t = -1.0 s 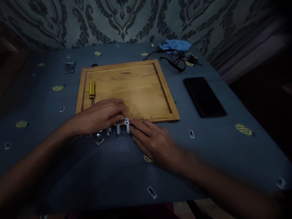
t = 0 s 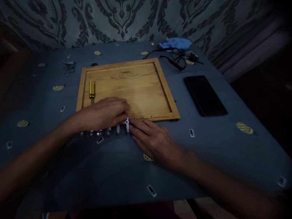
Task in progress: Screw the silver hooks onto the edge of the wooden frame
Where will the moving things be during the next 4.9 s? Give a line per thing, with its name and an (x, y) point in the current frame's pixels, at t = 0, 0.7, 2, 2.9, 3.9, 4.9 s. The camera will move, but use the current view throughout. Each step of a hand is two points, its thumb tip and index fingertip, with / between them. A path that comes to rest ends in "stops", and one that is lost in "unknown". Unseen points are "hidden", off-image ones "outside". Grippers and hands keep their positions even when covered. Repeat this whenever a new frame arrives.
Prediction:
silver hook rail: (108, 128) (107, 129) (107, 130) (107, 130) (120, 125) (121, 124)
left hand: (127, 116)/(125, 118) (120, 114)/(117, 117) (126, 116)/(123, 119) (126, 117)/(125, 119) (129, 134)/(124, 121) (129, 133)/(125, 121)
right hand: (135, 134)/(127, 126) (125, 133)/(124, 128) (126, 132)/(125, 130) (126, 132)/(126, 130) (127, 132)/(124, 128) (135, 127)/(128, 122)

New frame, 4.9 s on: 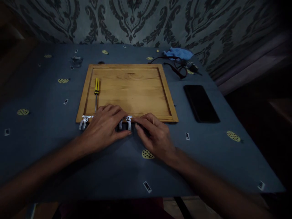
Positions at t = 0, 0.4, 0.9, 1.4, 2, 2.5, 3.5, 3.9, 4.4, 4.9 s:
left hand: (130, 131)/(128, 119) (131, 131)/(129, 118) (130, 131)/(124, 118) (132, 133)/(125, 118) (131, 131)/(126, 118) (131, 130)/(126, 119) (122, 129)/(122, 121) (128, 131)/(125, 118) stops
right hand: (138, 125)/(131, 120) (138, 127)/(127, 119) (137, 127)/(128, 119) (136, 127)/(128, 119) (136, 127)/(129, 118) (135, 129)/(126, 121) (135, 129)/(126, 122) (135, 129)/(128, 122) (135, 129)/(126, 122) (135, 130)/(125, 121)

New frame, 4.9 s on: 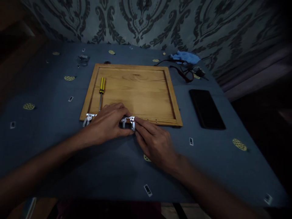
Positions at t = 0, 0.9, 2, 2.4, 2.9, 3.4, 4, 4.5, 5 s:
small screw: hidden hidden (133, 116) (130, 118) (131, 117) (133, 116) (136, 126) (136, 129) (137, 129)
right hand: (138, 132)/(128, 122) (140, 129)/(134, 122) (134, 116)/(135, 118) (130, 119)/(131, 121) (131, 118)/(132, 119) (134, 115)/(134, 117) (138, 126)/(134, 126) (138, 130)/(133, 131) (137, 129)/(137, 131)

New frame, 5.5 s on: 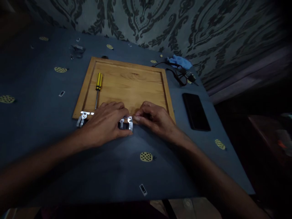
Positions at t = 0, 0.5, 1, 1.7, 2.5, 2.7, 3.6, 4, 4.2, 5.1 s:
small screw: (134, 117) (136, 128) (136, 132) (135, 121) (131, 117) (131, 116) (131, 117) stops
right hand: (133, 117)/(137, 119) (137, 128)/(133, 128) (137, 132)/(137, 135) (135, 122)/(136, 123) (128, 118)/(133, 118) (127, 117)/(133, 118) (131, 118)/(132, 117) (130, 120)/(129, 120) (130, 118)/(128, 120) (131, 120)/(130, 119)

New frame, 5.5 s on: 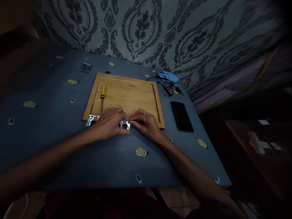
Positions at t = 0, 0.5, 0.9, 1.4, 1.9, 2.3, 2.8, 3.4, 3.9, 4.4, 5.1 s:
yellow and black screwdriver: (103, 97) (103, 97) (103, 97) (107, 90) (151, 105) (147, 107) (146, 108) (141, 109) (137, 106) stops
right hand: (129, 121)/(128, 122) (131, 117)/(131, 119) (104, 91)/(110, 93) (101, 82)/(105, 82) (153, 101)/(156, 103) (148, 107)/(153, 106) (145, 107)/(149, 106) (135, 109)/(135, 109) (126, 108)/(134, 106) (126, 110)/(132, 108) (127, 111)/(133, 111)

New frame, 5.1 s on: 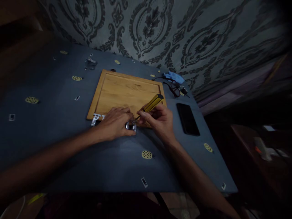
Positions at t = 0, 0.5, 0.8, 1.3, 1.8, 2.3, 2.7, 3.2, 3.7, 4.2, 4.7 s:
yellow and black screwdriver: (148, 108) (151, 110) (154, 109) (154, 110) (152, 110) (153, 110) (152, 111) (147, 108) (148, 107) (150, 107) (152, 108)
silver hook rail: (127, 125) (127, 125) (127, 126) (108, 119) stops
right hand: (137, 112)/(142, 111) (141, 114)/(141, 110) (146, 111)/(146, 108) (145, 111)/(146, 109) (143, 112)/(144, 110) (143, 113)/(144, 110) (143, 113)/(143, 110) (136, 113)/(144, 114) (139, 111)/(145, 111) (144, 110)/(144, 111) (144, 112)/(143, 109)

